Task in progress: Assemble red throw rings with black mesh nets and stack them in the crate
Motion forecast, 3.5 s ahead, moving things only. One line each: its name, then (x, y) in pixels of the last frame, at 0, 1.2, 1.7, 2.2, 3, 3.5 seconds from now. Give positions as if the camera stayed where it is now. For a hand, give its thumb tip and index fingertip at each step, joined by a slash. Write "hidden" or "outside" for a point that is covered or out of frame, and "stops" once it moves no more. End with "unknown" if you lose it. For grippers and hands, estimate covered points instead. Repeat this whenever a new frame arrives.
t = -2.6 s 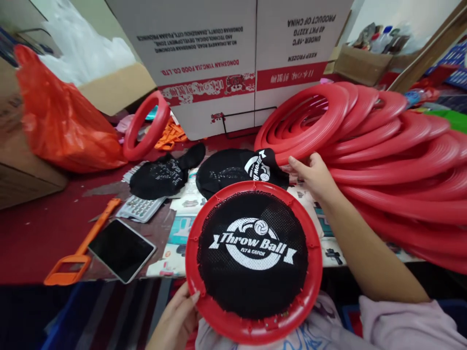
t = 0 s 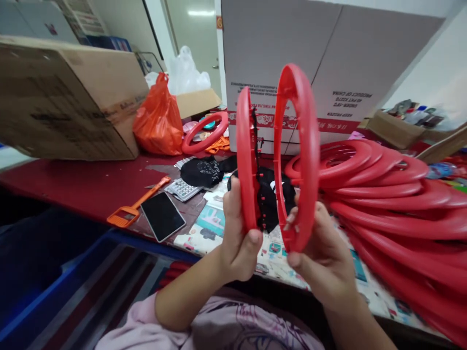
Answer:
red ring half with black mesh net: hidden (270, 182) (251, 223) (231, 264) (242, 274) (245, 298)
ribbed red ring cover: (297, 160) (287, 183) (259, 229) (230, 276) (240, 292) (243, 322)
right hand: (284, 255)/(292, 202) (269, 275)/(273, 223) (303, 238)/(388, 190) (289, 281)/(284, 268) (250, 312)/(259, 275) (258, 341)/(260, 286)

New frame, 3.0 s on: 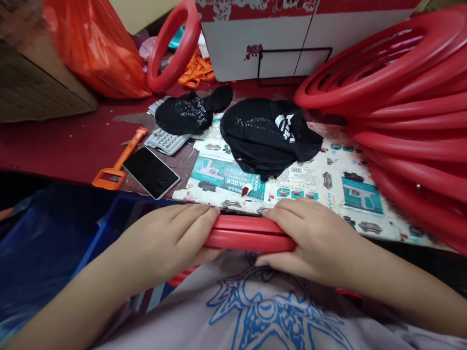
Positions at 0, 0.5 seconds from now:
red ring half with black mesh net: (244, 225) (250, 247)
ribbed red ring cover: (244, 241) (249, 271)
left hand: (220, 236)/(217, 216) (221, 261)/(225, 232)
right hand: (258, 258)/(265, 222) (268, 287)/(267, 233)

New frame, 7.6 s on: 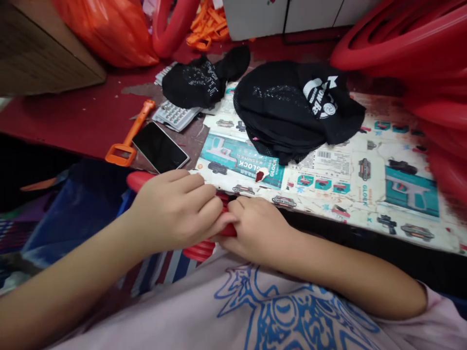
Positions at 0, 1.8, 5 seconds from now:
red ring half with black mesh net: (217, 209) (123, 242) hidden
ribbed red ring cover: (222, 226) (119, 240) hidden
left hand: (228, 217)/(206, 217) (86, 329)/(103, 312) unknown
right hand: (216, 235)/(230, 223) (146, 259)/(156, 228) unknown

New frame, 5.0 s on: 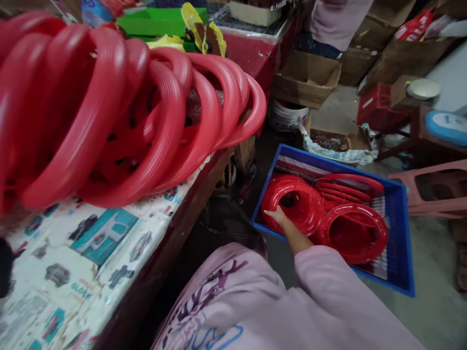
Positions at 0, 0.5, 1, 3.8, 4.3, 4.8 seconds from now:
glossy red ring half with pegs: hidden (276, 179) (44, 283) hidden hidden hidden

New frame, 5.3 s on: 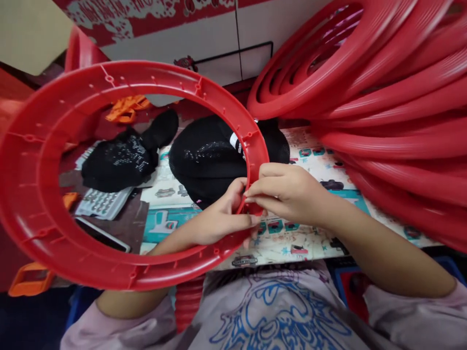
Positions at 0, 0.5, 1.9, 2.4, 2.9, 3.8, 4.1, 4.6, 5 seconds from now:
glossy red ring half with pegs: (135, 175) (113, 173) (147, 212) (135, 200) (124, 196) (145, 218) (142, 210) (126, 200) (138, 217)
left hand: (263, 221)/(258, 196) (259, 210)/(258, 185) (256, 215)/(257, 183) (257, 228)/(259, 173) (260, 229)/(258, 183) (253, 228)/(259, 190) (260, 235)/(267, 192) (268, 237)/(263, 190) (259, 228)/(261, 197)
right hand: (252, 194)/(249, 200) (253, 197)/(258, 198) (260, 196)/(259, 197) (260, 194)/(264, 195) (255, 203)/(264, 206) (264, 192)/(262, 200) (259, 193)/(266, 196) (259, 201)/(269, 204) (261, 197)/(262, 201)

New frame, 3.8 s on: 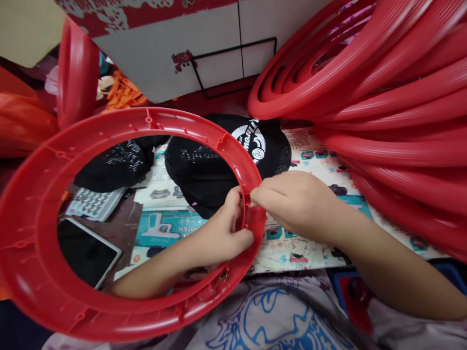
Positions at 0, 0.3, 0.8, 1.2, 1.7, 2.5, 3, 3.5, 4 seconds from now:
glossy red ring half with pegs: (131, 224) (128, 215) (108, 205) (122, 224) (133, 232) (141, 243) (139, 237) (147, 238) (137, 233)
left hand: (251, 233)/(258, 192) (258, 241)/(266, 195) (266, 245)/(262, 194) (257, 233)/(260, 200) (259, 243)/(269, 199) (263, 223)/(259, 206) (255, 233)/(259, 213) (258, 245)/(261, 222) (264, 241)/(264, 201)
right hand: (263, 196)/(260, 204) (258, 197)/(265, 200) (258, 205)/(268, 209) (259, 202)/(261, 205) (264, 199)/(259, 207) (255, 207)/(253, 206) (258, 204)/(255, 207) (262, 207)/(257, 215) (260, 205)/(256, 212)

